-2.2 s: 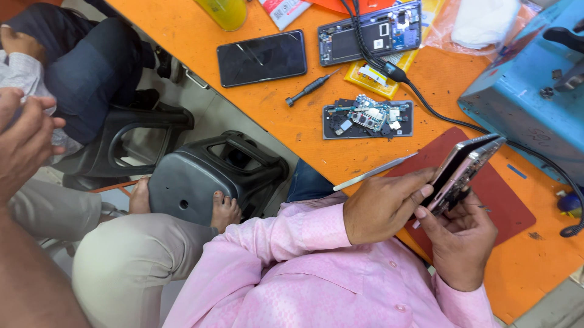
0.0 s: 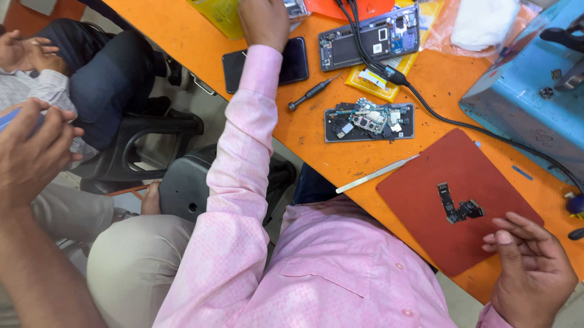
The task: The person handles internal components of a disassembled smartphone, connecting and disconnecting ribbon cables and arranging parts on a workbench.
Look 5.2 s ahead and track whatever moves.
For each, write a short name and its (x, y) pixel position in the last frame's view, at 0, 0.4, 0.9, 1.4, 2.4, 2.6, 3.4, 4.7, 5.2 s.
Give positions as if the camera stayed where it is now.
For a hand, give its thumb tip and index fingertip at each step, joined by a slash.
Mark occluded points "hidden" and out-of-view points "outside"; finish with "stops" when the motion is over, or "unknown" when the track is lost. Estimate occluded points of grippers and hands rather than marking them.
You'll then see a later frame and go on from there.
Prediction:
rose-gold folding phone: (293, 8) (291, 21) stops
black flex ribbon cable: (458, 210) (458, 210) (464, 213) (469, 218) (499, 234) (479, 224) (450, 211) (458, 206) (460, 204)
left hand: outside (298, 14)/outside (443, 203)/(455, 178) (452, 220)/(461, 198) (455, 219)/(456, 209) (458, 229)/(461, 216) (351, 162)/(351, 110) unknown
right hand: (499, 232)/(511, 223) (480, 222)/(499, 213) (465, 225)/(498, 207) (474, 229)/(489, 229) (514, 252)/(526, 229) (493, 248)/(504, 220) (464, 213)/(472, 199) (469, 208)/(478, 193) (471, 206)/(480, 191)

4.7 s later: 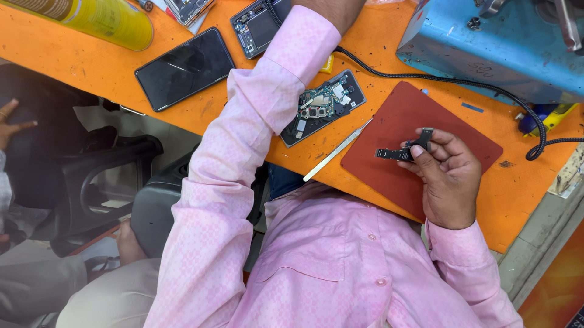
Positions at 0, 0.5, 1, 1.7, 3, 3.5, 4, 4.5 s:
black flex ribbon cable: (407, 150) (408, 149) (406, 149) (414, 156) (491, 183) (501, 172) (492, 169) (461, 157)
black braided USB cable: (438, 78) (438, 78) (438, 78) (433, 81) (467, 168) (523, 168) stops
red rubber mat: (420, 153) (420, 153) (420, 153) (420, 153) (420, 153) (409, 149) (404, 157) (407, 163)
right hand: (417, 149)/(421, 133) (418, 147)/(422, 130) (416, 147)/(421, 129) (423, 156)/(429, 138) (495, 185)/(507, 186) (504, 175)/(514, 175) (494, 172)/(507, 170) (468, 158)/(480, 157)

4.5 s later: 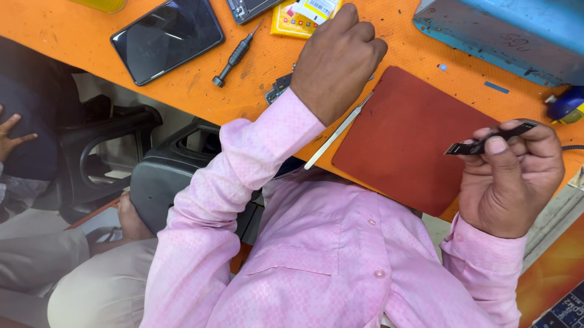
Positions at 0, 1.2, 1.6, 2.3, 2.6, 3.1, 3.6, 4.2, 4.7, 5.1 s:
black flex ribbon cable: (486, 141) (455, 143) (451, 143) (448, 143) (445, 144) (410, 122) (404, 115) stops
phone back cover piled with parts: (279, 89) (279, 89) (279, 89) (279, 89) (279, 89) (318, 84) (329, 73) (359, 31) (362, 16) (362, 16)
open phone chassis: (253, 7) (253, 7) (253, 7) (253, 7) (253, 7) (253, 7) (253, 7) (253, 7) (253, 7) outside
teal circuit board: (318, 71) (318, 71) (318, 71) (318, 71) (318, 71) (317, 75) (326, 66) (354, 26) (360, 9) (360, 9)
left hand: (366, 56)/(364, 57) (367, 70)/(366, 65) (388, 49)/(386, 46) (370, 76)/(365, 70) (328, 107)/(315, 71) (297, 130)/(272, 81) (320, 123)/(287, 74) (359, 88)/(326, 35) (376, 73)/(333, 8) (276, 10)/outside
right hand: (494, 142)/(509, 142) (465, 141)/(477, 136) (462, 141)/(475, 135) (459, 140)/(472, 133) (455, 143)/(469, 136) (422, 119)/(433, 108) (415, 112)/(426, 99) stops

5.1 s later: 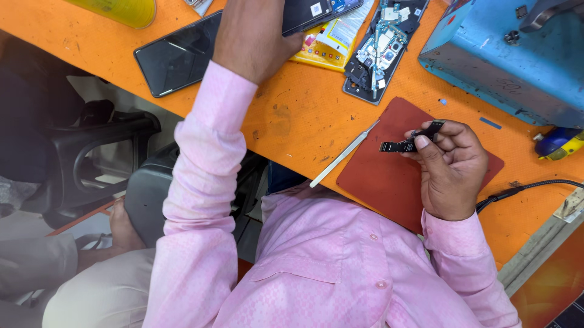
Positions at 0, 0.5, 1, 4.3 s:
black flex ribbon cable: (412, 142) (429, 143) (528, 177) (507, 182)
open phone chassis: (308, 13) (302, 20) (430, 147) (411, 154)
flat yellow box: (327, 46) (327, 46) (327, 46) (270, 18)
left hand: (301, 35)/outside (304, 47)/outside (406, 180)/(413, 121) outside/(222, 5)
right hand: (423, 140)/(434, 129) (439, 142)/(450, 131) (530, 181)/(542, 183) (512, 186)/(524, 183)

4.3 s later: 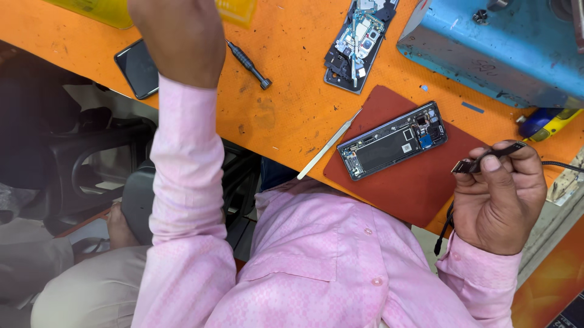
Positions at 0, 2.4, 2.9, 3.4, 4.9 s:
black flex ribbon cable: (484, 159) (473, 160) (471, 158) (467, 156) (406, 160)
teal circuit board: (359, 29) (367, 7) (364, 2) (347, 10) (357, 40)
left hand: outside/(186, 1) (319, 17)/(314, 5) (327, 14)/(328, 5) (331, 35)/(327, 22) (354, 53)/(346, 45)
right hand: (489, 162)/(500, 159) (477, 163)/(489, 158) (478, 158)/(485, 156) (473, 157)/(482, 154) (417, 162)/(427, 147)

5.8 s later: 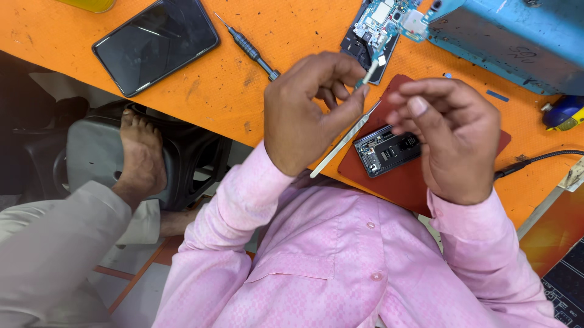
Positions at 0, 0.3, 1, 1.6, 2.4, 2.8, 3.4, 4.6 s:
teal circuit board: (409, 25) (421, 39) (436, 55) (426, 68) (428, 66) (427, 69) (425, 79) (425, 89)
left hand: (361, 91)/(357, 73) (373, 112)/(368, 89) (381, 124)/(371, 107) (391, 96)/(388, 73) (413, 85)/(416, 67) (409, 91)/(413, 73) (420, 93)/(423, 71) (420, 102)/(431, 79)
right hand: (415, 99)/(408, 91) (385, 86)/(369, 67) (469, 80)/(445, 75) (448, 73)/(444, 84) (441, 73)/(438, 80) (439, 75)/(441, 81) (423, 94)/(435, 95) (415, 104)/(441, 81)

